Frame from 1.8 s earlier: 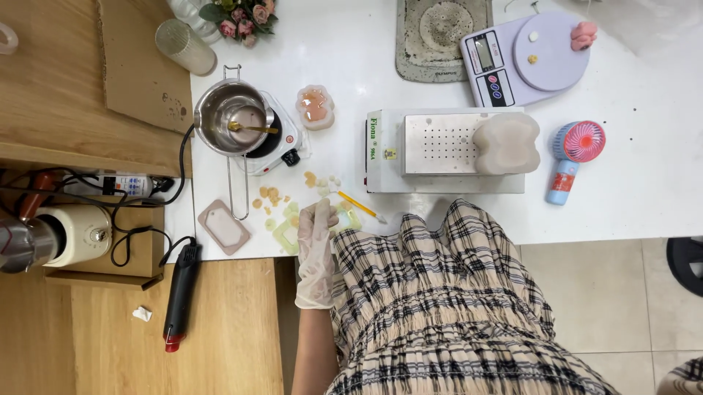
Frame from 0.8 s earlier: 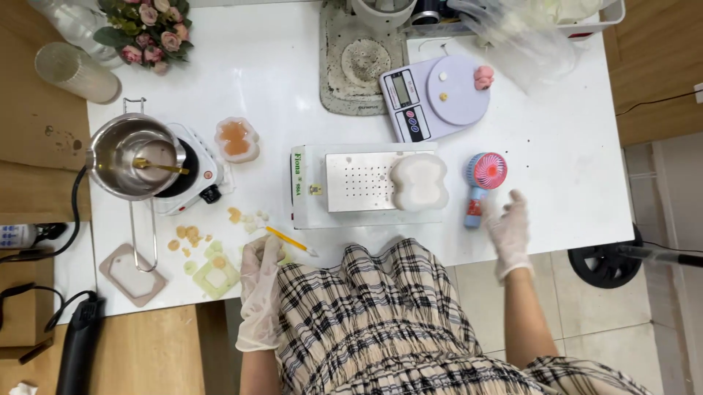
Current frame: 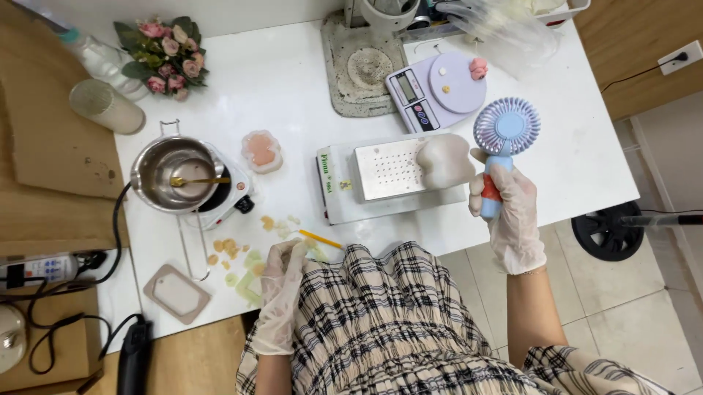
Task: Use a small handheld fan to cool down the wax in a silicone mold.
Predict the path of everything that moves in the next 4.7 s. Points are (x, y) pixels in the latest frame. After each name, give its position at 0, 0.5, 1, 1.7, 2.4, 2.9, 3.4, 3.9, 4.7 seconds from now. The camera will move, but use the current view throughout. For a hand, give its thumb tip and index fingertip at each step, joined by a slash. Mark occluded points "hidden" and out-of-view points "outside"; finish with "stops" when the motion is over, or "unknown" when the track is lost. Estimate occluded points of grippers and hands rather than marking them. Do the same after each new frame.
blue and pink handheld fan: (501, 150) (340, 206) (298, 197) (298, 125) (282, 125) (272, 120) (260, 125) (261, 135) (253, 122)
left hand: (300, 249)/(299, 247) (270, 272)/(277, 270) (273, 273)/(273, 275) (267, 272)/(267, 274) (271, 273)/(269, 275) (268, 274)/(267, 278) (269, 274)/(266, 273) (272, 275)/(263, 276) (262, 273)/(262, 274)
right hand: (496, 165)/(476, 157) (362, 215)/(346, 194) (318, 205)/(327, 195) (317, 151)/(328, 124) (307, 146)/(309, 122) (300, 144)/(302, 119) (289, 147)/(292, 121) (282, 158)/(293, 132) (277, 145)/(286, 121)

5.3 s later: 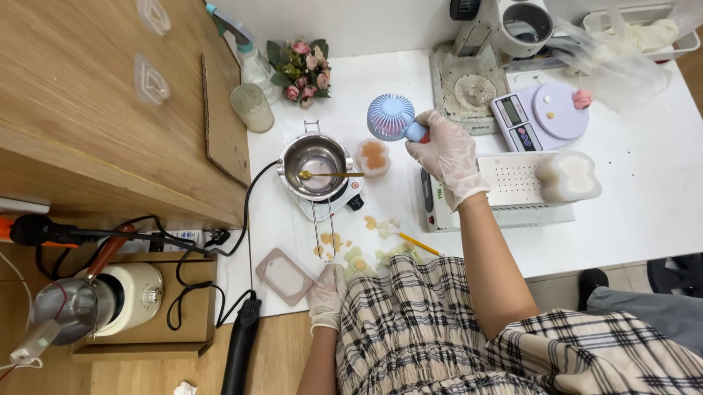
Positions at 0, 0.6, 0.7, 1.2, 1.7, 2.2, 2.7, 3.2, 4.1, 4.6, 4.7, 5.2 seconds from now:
blue and pink handheld fan: (398, 121) (394, 128) (392, 130) (392, 129) (394, 129) (399, 129) (400, 128) (387, 131) stops
left hand: (339, 270)/(336, 272) (342, 275)/(337, 272) (343, 277)/(337, 277) (342, 285)/(337, 281) (344, 274)/(339, 277) stops
right hand: (409, 145)/(418, 124) (403, 148)/(411, 127) (401, 150)/(409, 129) (400, 150)/(409, 129) (402, 150)/(411, 129) (406, 150)/(416, 129) (408, 149)/(418, 128) (397, 151)/(405, 130) stops

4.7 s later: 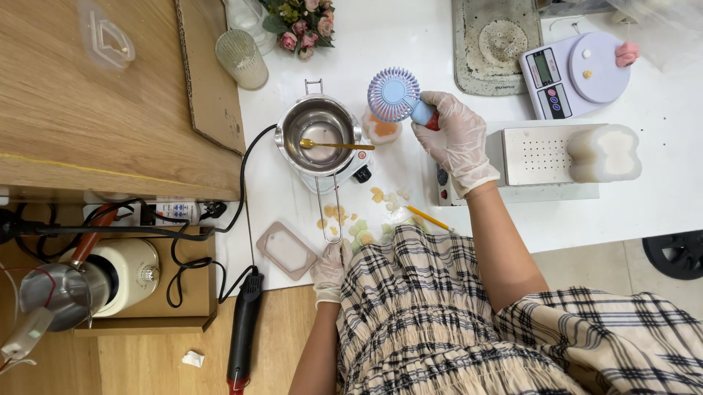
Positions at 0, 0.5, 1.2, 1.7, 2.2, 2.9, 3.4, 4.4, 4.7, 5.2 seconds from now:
blue and pink handheld fan: (402, 100) (403, 100) (407, 98) (422, 90) (420, 90) (407, 95) (404, 96) (402, 101) stops
right hand: (416, 124)/(423, 98) (416, 124)/(422, 97) (419, 122)/(428, 96) (430, 118)/(442, 90) (430, 116)/(442, 89) (420, 118)/(427, 92) (419, 120)/(424, 93) (418, 121)/(423, 96) stops

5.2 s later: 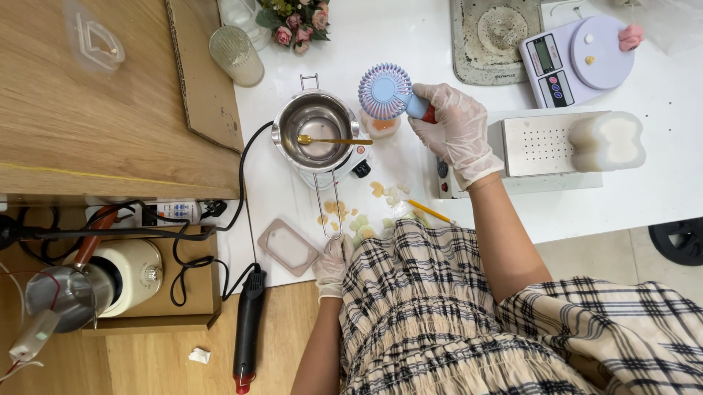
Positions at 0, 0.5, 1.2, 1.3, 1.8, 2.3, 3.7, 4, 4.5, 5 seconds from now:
blue and pink handheld fan: (395, 97) (396, 98) (401, 95) (403, 94) (436, 119) (409, 167) (401, 175) (402, 175) (399, 179) (397, 179)
right hand: (412, 115)/(416, 89) (414, 117)/(416, 91) (418, 115)/(419, 89) (420, 114)/(422, 89) (440, 141)/(454, 117) (422, 179)/(430, 160) (416, 188)/(417, 167) stops

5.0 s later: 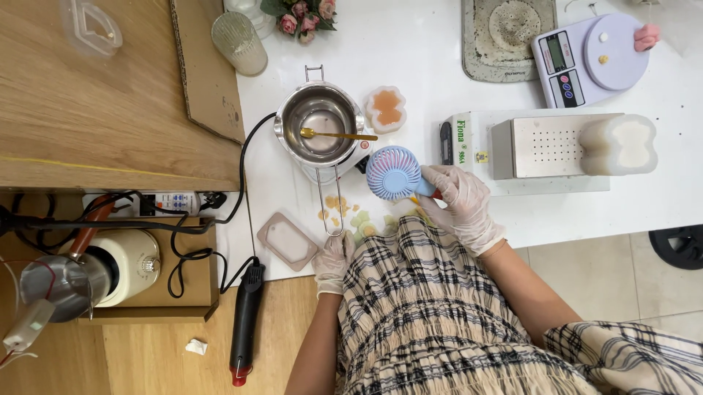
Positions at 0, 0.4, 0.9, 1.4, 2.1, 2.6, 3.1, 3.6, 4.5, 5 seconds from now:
blue and pink handheld fan: (403, 178) (401, 178) (403, 177) (410, 173) (406, 176) (409, 171) (407, 141) (399, 87) (399, 63) (414, 53)
right hand: (419, 192)/(422, 168) (416, 195)/(418, 168) (416, 194)/(422, 168) (419, 194)/(428, 164) (416, 195)/(426, 168) (419, 188)/(429, 162) (414, 162)/(430, 137) (409, 118)/(422, 88) (410, 93)/(421, 66) (422, 84)/(435, 56)

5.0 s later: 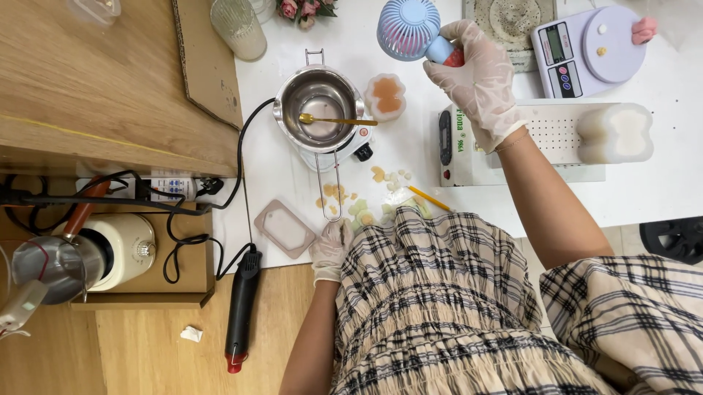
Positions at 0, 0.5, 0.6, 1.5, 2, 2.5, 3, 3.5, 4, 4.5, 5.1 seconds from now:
blue and pink handheld fan: (420, 35) (432, 33) (435, 33) (467, 88) (439, 149) (410, 174) stops
right hand: (428, 67)/(441, 38) (440, 64)/(456, 36) (443, 64)/(459, 36) (466, 113)/(488, 87) (447, 165)/(463, 140) (424, 188)/(431, 162) stops

